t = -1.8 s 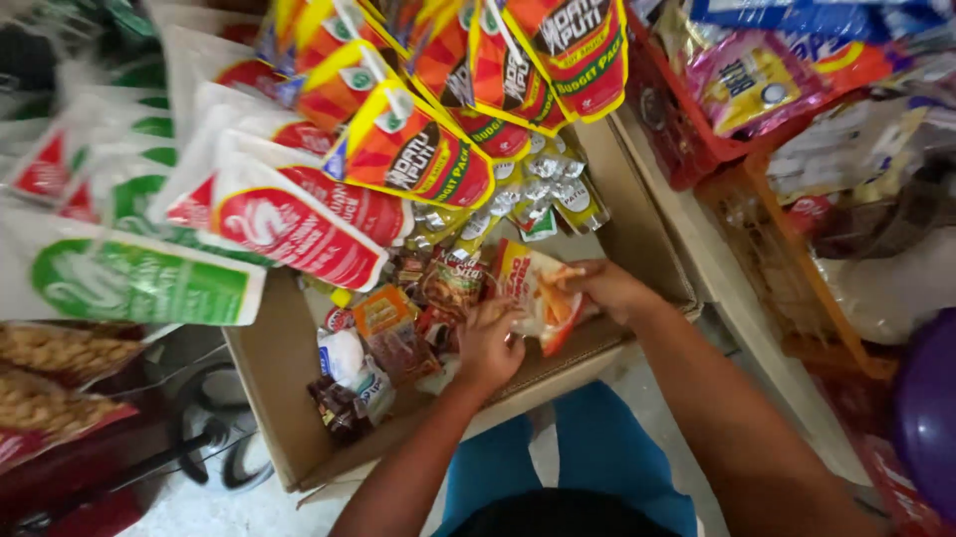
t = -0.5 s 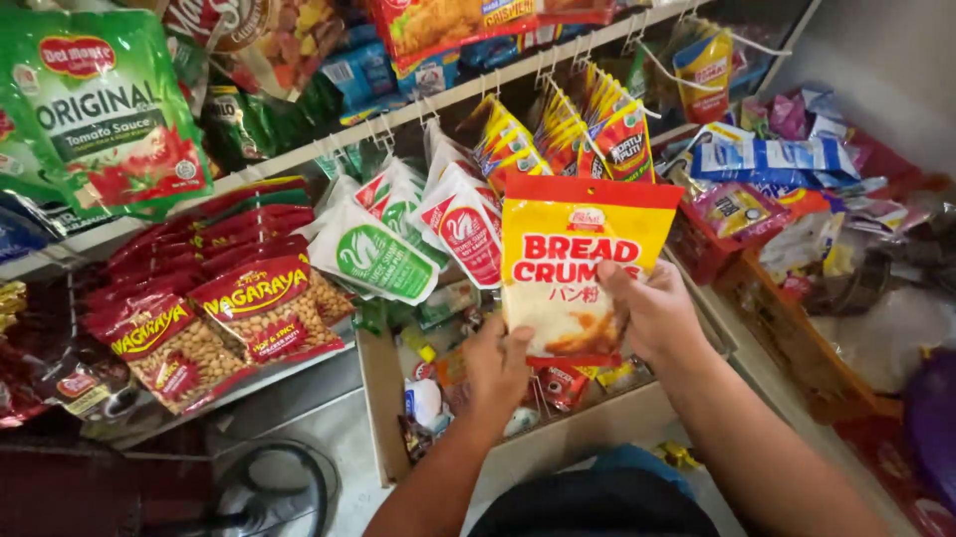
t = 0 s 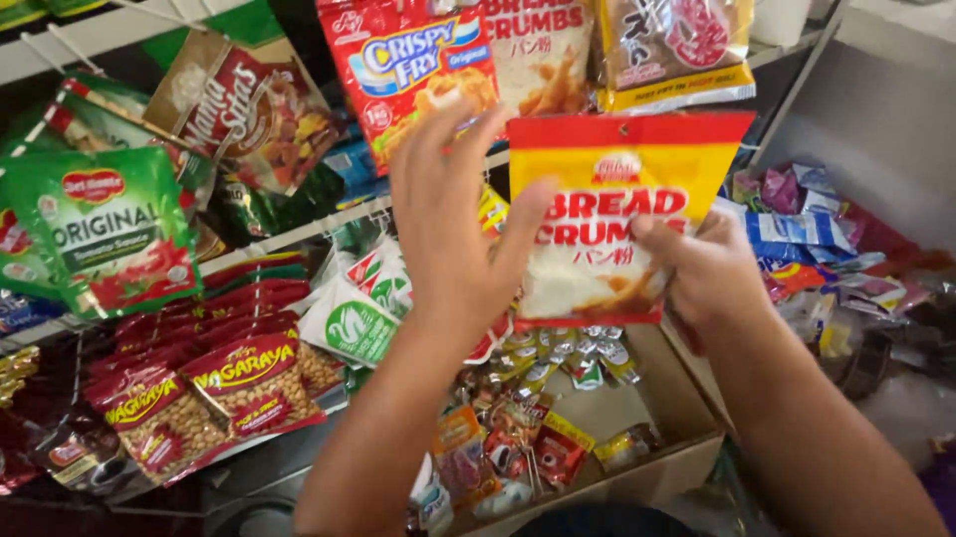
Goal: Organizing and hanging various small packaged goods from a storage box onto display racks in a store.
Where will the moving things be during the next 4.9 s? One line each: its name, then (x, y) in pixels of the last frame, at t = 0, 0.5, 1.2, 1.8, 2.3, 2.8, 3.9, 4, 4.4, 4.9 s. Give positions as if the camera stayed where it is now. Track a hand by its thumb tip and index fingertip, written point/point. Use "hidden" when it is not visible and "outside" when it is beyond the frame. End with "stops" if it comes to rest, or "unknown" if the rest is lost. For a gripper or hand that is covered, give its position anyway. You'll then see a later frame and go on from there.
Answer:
bread crumbs packet: (609, 221) outside outside (632, 7) outside stops
Mama Sita's mix packet: (515, 422) (515, 422) (515, 422) (515, 422) (515, 422) (515, 422) (506, 388) (502, 392) (498, 393) (489, 400)
left hand: (536, 178)/(484, 105) outside outside outside unknown
right hand: (637, 222)/(630, 200) outside outside (571, 32)/outside unknown

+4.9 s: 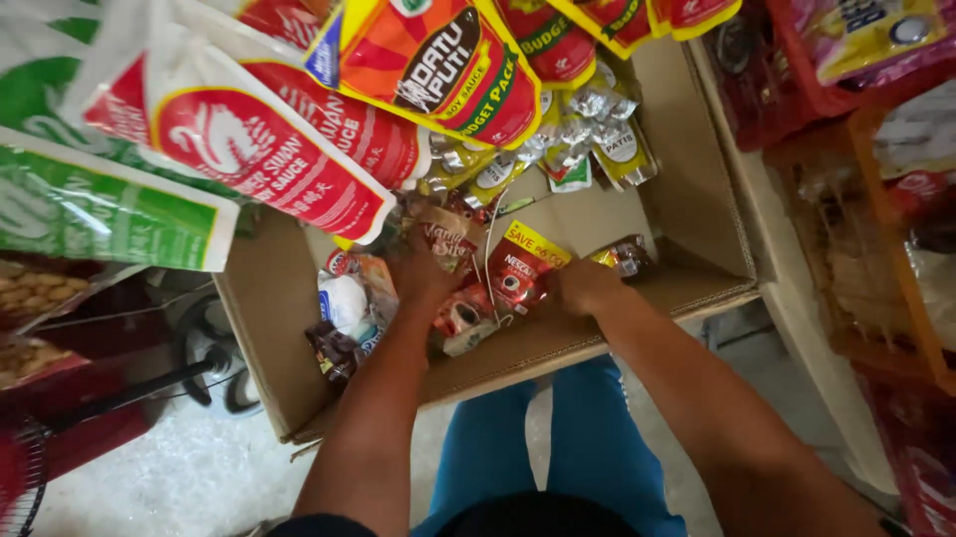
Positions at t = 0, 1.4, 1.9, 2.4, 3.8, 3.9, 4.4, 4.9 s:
Mama Sita's mix packet: (444, 239) (549, 348) (439, 491) outside hidden hidden hidden hidden
left hand: (469, 271)/(415, 221) (552, 373)/(515, 324) (449, 513)/(429, 441) outside/(313, 494) unknown
right hand: (560, 293)/(557, 287) (620, 265)/(600, 261) (568, 346)/(553, 345) (449, 462)/(439, 439) unknown

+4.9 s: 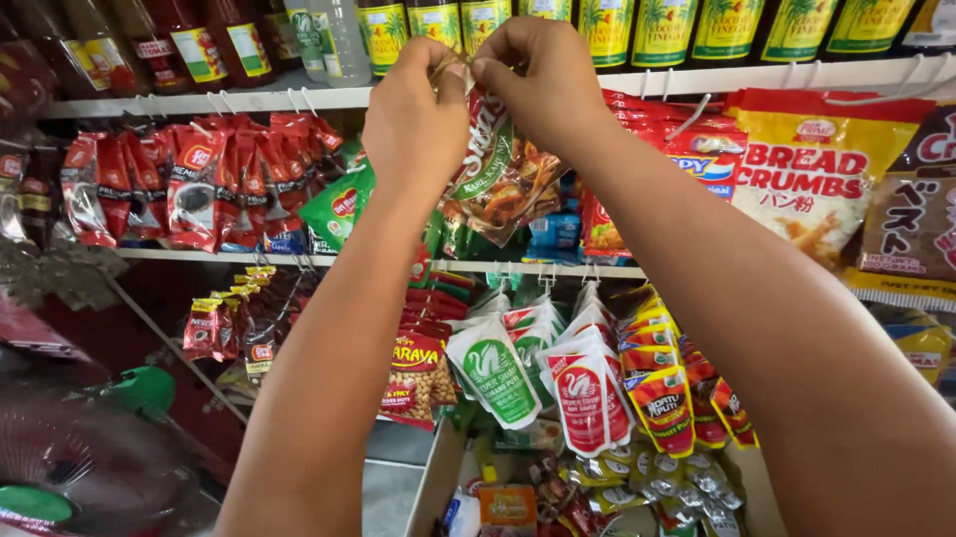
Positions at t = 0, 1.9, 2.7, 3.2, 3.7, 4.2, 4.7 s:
red Nescafe packet with yellow top: outside outside outside outside outside (586, 521) (586, 521)

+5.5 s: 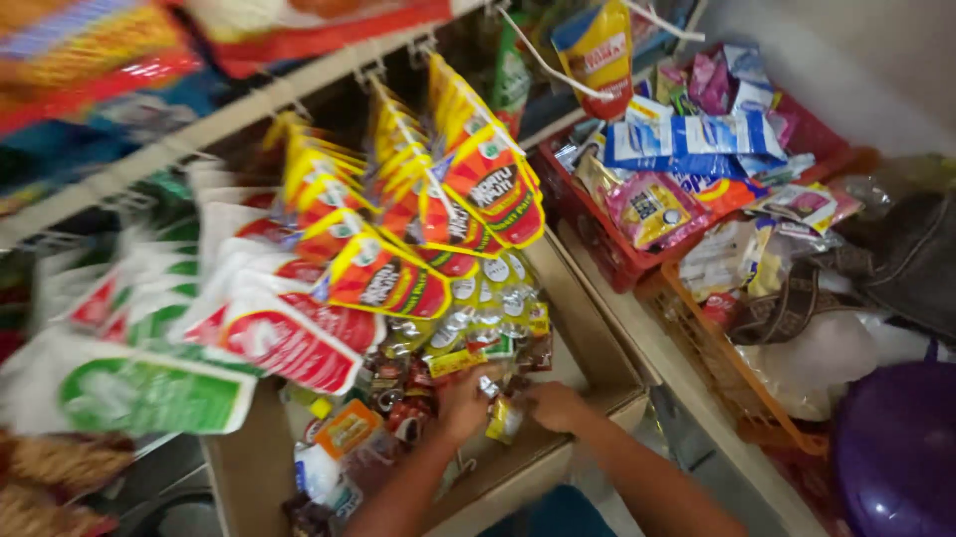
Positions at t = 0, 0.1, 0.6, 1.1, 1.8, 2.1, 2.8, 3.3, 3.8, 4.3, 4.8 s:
green Del Monte tomato sauce pouch: hidden hidden hidden hidden hidden hidden (325, 372) (443, 407) (493, 429) (605, 411) (686, 214)
yellow patis pouch: (490, 388) (474, 402) (496, 409) (444, 459) (435, 414) (431, 415) hidden hidden hidden hidden hidden
left hand: (485, 396)/(494, 368) (475, 413)/(476, 383) (469, 523)/(500, 499) (434, 514)/(403, 461) (390, 404)/(379, 390) (349, 357)/(333, 330) (353, 388)/(350, 377) (444, 519)/(443, 505) (476, 490)/(452, 450) (541, 407)/(527, 346) (662, 190)/(660, 178)
right hand: (533, 410)/(519, 400) (526, 404)/(520, 396) (493, 385)/(478, 381) (451, 425)/(453, 403) (430, 389)/(435, 370) (422, 394)/(418, 380) (398, 388)/(396, 369) (452, 399)/(448, 388) (507, 414)/(498, 397) (624, 375)/(611, 365) (733, 180)/(791, 128)

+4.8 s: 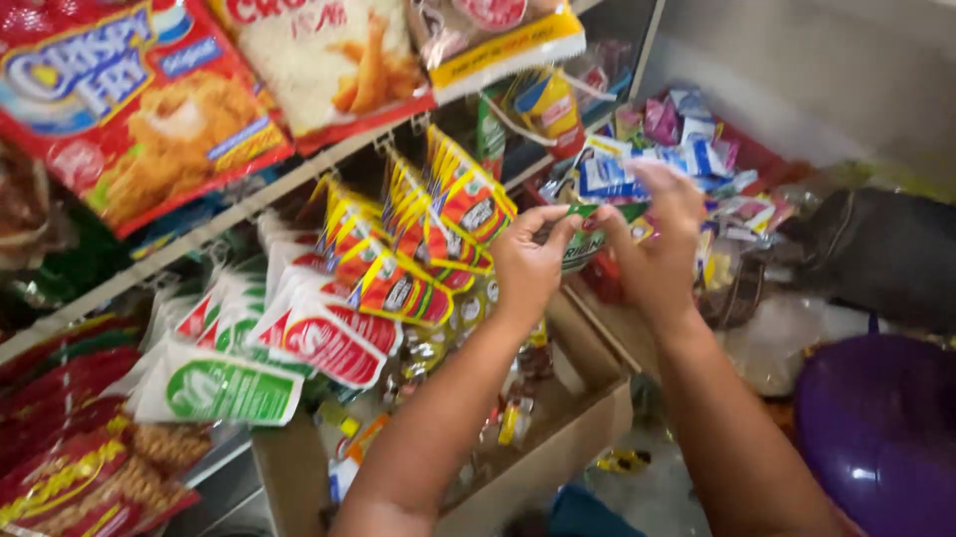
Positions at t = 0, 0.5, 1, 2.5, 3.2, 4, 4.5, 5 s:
green Del Monte tomato sauce pouch: (586, 234) (571, 179) (558, 174) (523, 134) stops
yellow patis pouch: hidden hidden hidden (447, 382) (464, 415) (464, 417) (472, 404) (489, 399)
left hand: (575, 219)/(573, 211) (558, 176)/(556, 176) (543, 170)/(541, 170) (558, 272)/(558, 252) (471, 439)/(464, 435) (469, 434)/(465, 433) (451, 473)/(450, 464) (488, 424)/(490, 394)
right hand: (606, 208)/(633, 173) (573, 171)/(574, 168) (557, 168)/(556, 163) (558, 263)/(555, 244) (518, 453)/(516, 446) (477, 423)/(482, 409) (498, 380)/(490, 370) (530, 360)/(507, 340)

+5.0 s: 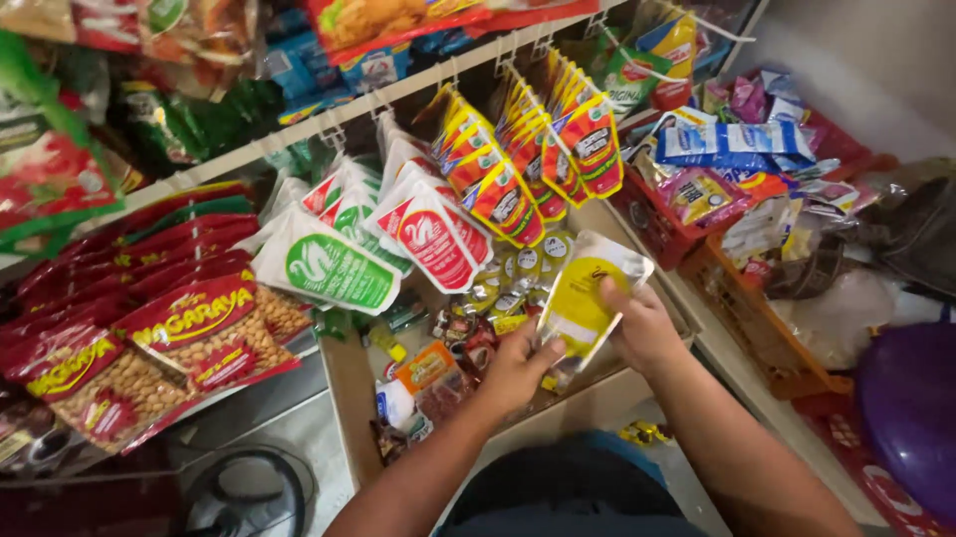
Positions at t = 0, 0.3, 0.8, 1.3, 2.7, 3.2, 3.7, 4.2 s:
yellow patis pouch: (589, 301) (619, 268) (714, 196) (712, 111) (688, 114) (662, 116) (643, 114) (620, 110)
left hand: (563, 342)/(563, 320) (576, 291)/(610, 308) (636, 244)/(650, 258) (697, 112)/(672, 95) (668, 97)/(662, 99) (650, 111)/(640, 100) (644, 136)/(620, 95) (658, 155)/(642, 116)
right hand: (615, 284)/(590, 269) (678, 225)/(632, 213) (733, 177)/(733, 174) (698, 123)/(691, 122) (670, 117)/(666, 117) (648, 119)/(644, 119) (627, 111)/(625, 116) (634, 119)/(633, 111)

